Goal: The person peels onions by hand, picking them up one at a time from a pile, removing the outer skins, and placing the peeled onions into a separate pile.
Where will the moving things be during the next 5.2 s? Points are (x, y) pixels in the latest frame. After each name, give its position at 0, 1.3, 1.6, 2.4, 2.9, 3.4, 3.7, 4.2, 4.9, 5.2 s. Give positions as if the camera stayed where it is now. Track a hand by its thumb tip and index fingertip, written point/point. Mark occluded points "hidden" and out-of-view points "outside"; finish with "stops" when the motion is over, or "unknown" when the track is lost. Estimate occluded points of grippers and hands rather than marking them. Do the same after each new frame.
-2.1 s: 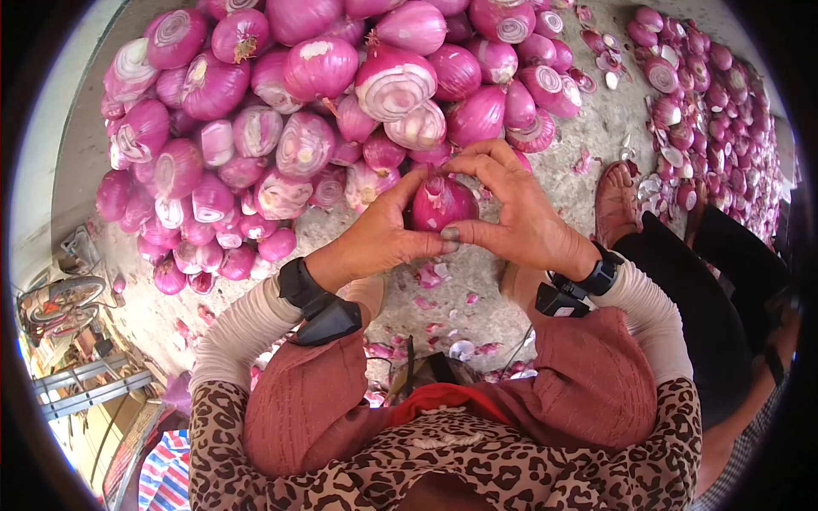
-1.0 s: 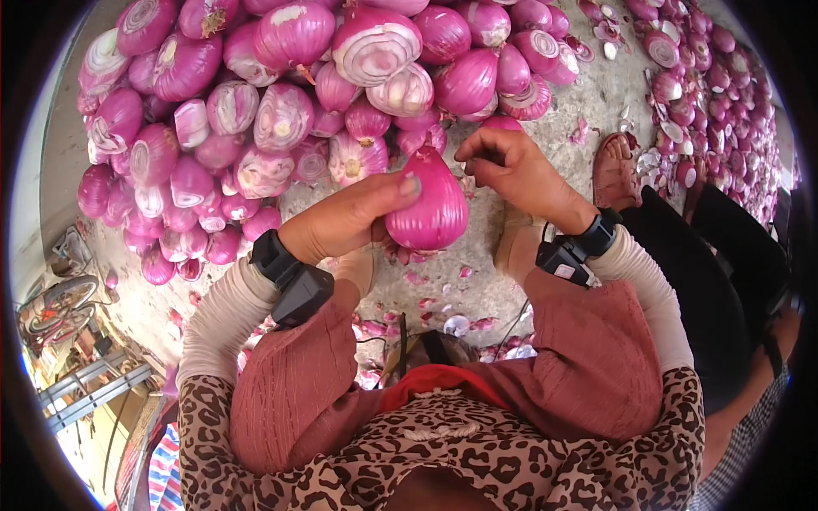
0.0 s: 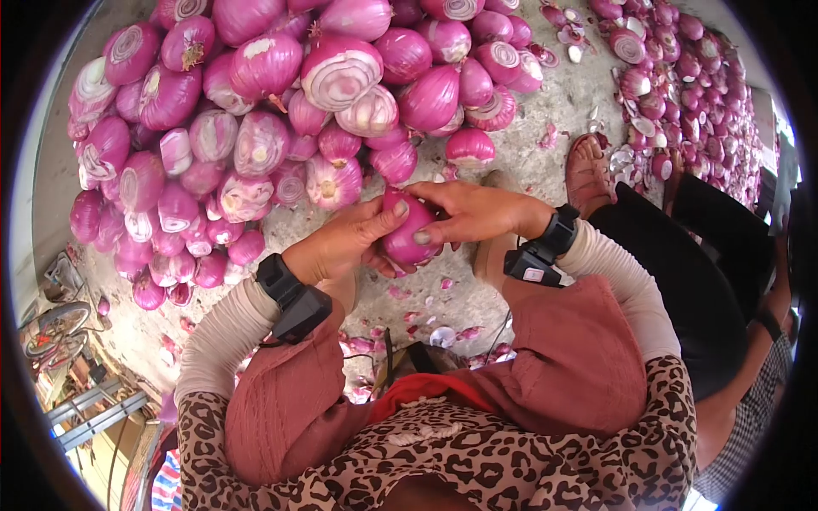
teardrop-shaped red onion: (409, 230) hidden hidden outside outside outside outside outside outside outside
right hand: (423, 236)/(404, 190) (672, 394)/(662, 384) outside outside unknown

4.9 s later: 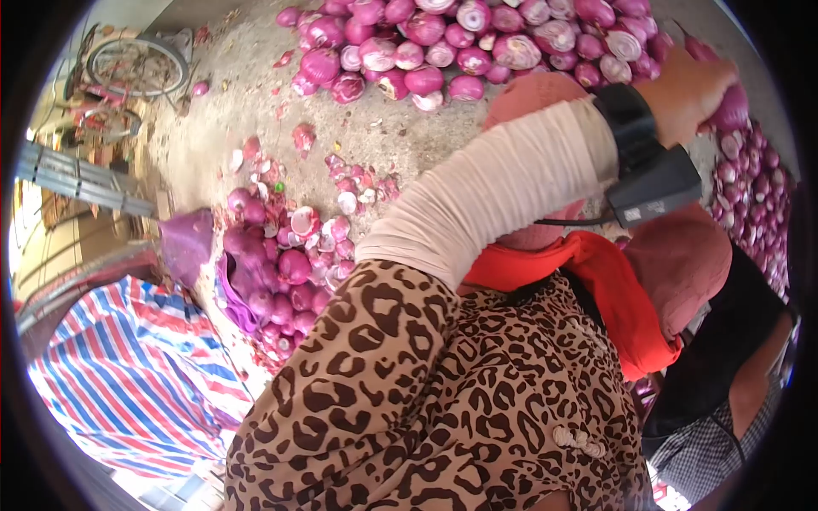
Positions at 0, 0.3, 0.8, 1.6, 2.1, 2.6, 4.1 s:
teardrop-shaped red onion: (726, 102) (731, 98) (693, 62) (663, 27) (688, 49) (667, 34) (637, 42)
left hand: (729, 71)/(719, 66) (725, 76)/(703, 62) (676, 32)/(663, 26) (686, 55)/(655, 29) outside (767, 128)/(755, 110) (634, 66)/(604, 24)

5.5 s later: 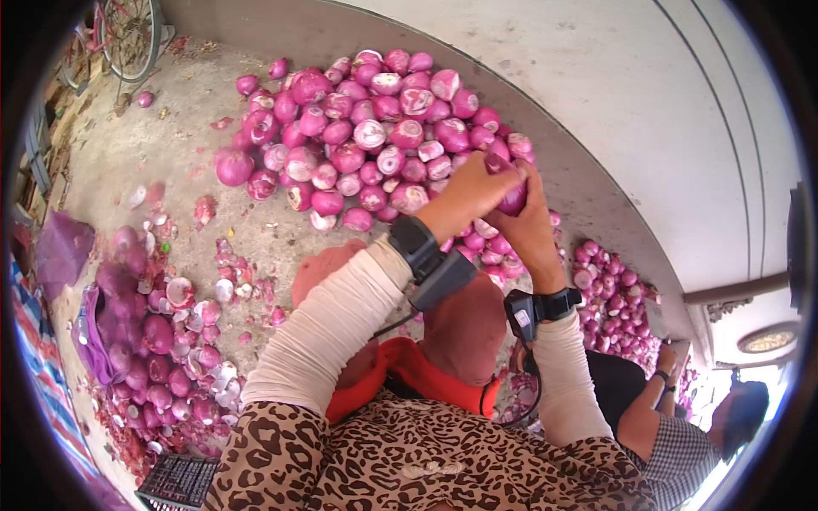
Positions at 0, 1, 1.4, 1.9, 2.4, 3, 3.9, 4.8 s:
teardrop-shaped red onion: (507, 185) (535, 257) (514, 263) (500, 263) (506, 267) (509, 279) (492, 257) (486, 263)
red onion with white cut end: (179, 293) (203, 269) (207, 288) (213, 281) (276, 123) (344, 72) (338, 78) (338, 78)
left hand: (521, 170)/(501, 160) (209, 261)/(195, 261) (220, 283)/(193, 274) (224, 284)/(199, 263) (284, 118)/(272, 106) (352, 73)/(331, 55) (261, 206)/(242, 197) (257, 187)/(240, 186)
right hand: (484, 209)/(522, 159) (554, 244)/(524, 242) (532, 241)/(509, 243) (522, 243)/(499, 244) (527, 251)/(505, 250) (529, 264)/(508, 263) (511, 241)/(489, 242) (503, 246)/(483, 248)

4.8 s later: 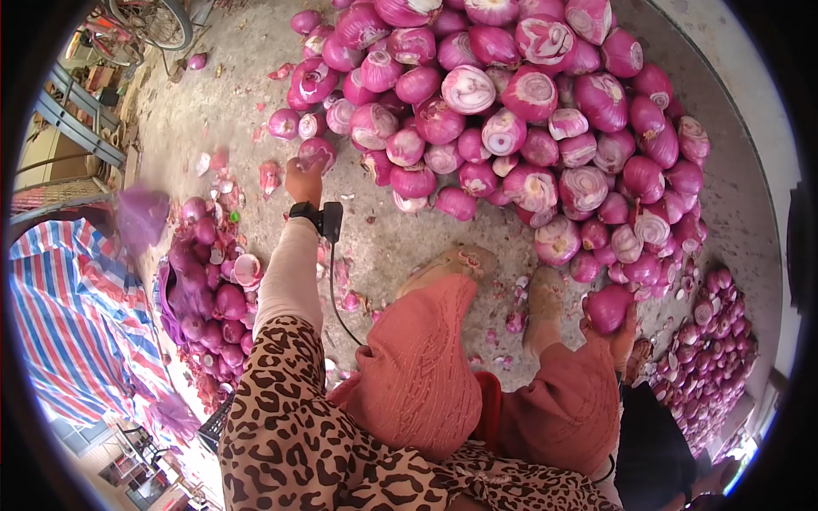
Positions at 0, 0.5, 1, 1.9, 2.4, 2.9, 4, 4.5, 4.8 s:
teardrop-shaped red onion: (607, 308) (605, 309) (605, 308) (602, 308) (617, 248) (594, 156) (598, 173) stops
round dark red onion: (316, 155) (317, 154) (339, 159) (330, 151) (332, 154) (348, 160) hidden hidden hidden
left hand: (320, 157)/(300, 156) (315, 156)/(309, 162) (315, 152)/(322, 159) (328, 158)/(323, 153) (335, 165)/(314, 161) (377, 181)/(363, 165) (501, 249)/(503, 229) (622, 397)/(628, 356) (663, 360)/(662, 320)
right hand: (636, 300)/(611, 286) (632, 302)/(605, 289) (633, 302)/(604, 290) (631, 303)/(609, 290) (630, 254)/(636, 221) (599, 188)/(598, 162) (596, 363)/(602, 357) (648, 317)/(655, 311) (666, 300)/(673, 293)

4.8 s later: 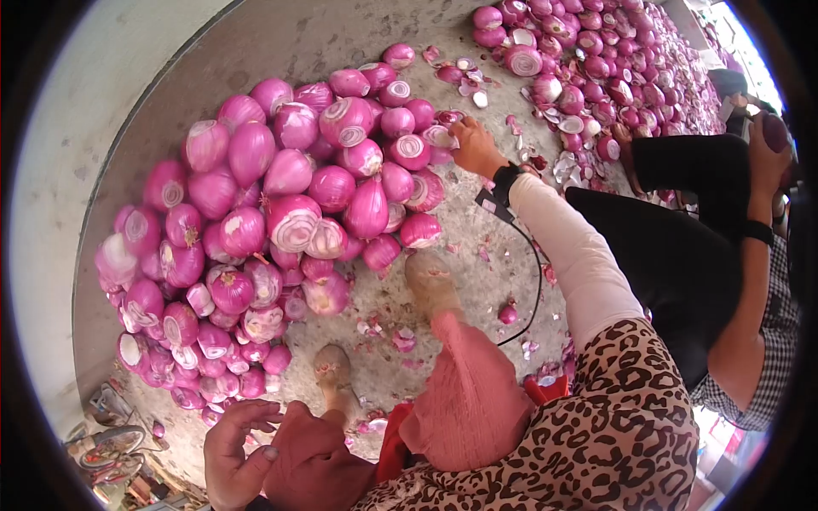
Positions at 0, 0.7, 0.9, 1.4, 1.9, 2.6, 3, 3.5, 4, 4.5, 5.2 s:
bunch of onion peel scraps: (456, 77) (453, 72) (452, 72) (458, 118) (481, 300) (487, 315) (487, 315) (487, 315) (518, 349) hidden hidden
left hand: (282, 451)/(270, 408) (283, 378)/(280, 344) (286, 365)/(282, 333) (287, 376)/(282, 345) (294, 423)/(286, 389) (288, 419)/(281, 386) (302, 424)/(293, 389) (298, 421)/(289, 386) (302, 420)/(293, 385) (302, 414)/(293, 381) (291, 404)/(286, 374)
right hand: (456, 146)/(452, 132) (456, 76)/(462, 49) (448, 77)/(454, 54) (463, 123)/(461, 107) (492, 270)/(488, 262) (479, 199)/(477, 183) (543, 342)/(543, 337) (480, 289)/(481, 270) (522, 353)/(516, 344) (535, 285)/(541, 271) (577, 353)/(583, 340)

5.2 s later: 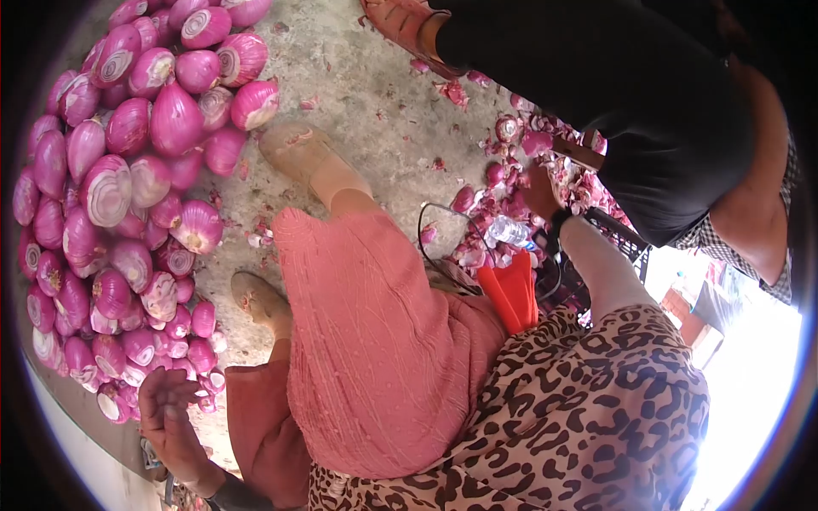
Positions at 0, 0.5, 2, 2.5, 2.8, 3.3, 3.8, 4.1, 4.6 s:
left hand: (168, 401)/(159, 364) (168, 396)/(160, 363) (164, 402)/(156, 362) (162, 406)/(155, 367) (159, 403)/(150, 364) (159, 395)/(148, 357) (186, 375)/(165, 345) (210, 382)/(183, 350) (274, 481)/(234, 439)
right hand: (524, 183)/(526, 167) (528, 203)/(526, 192) (519, 193)/(516, 184) (519, 195)/(520, 187) (458, 131)/(452, 107) (423, 136)/(419, 127) (329, 167)/(297, 146) (328, 167)/(303, 151) (331, 172)/(303, 153)

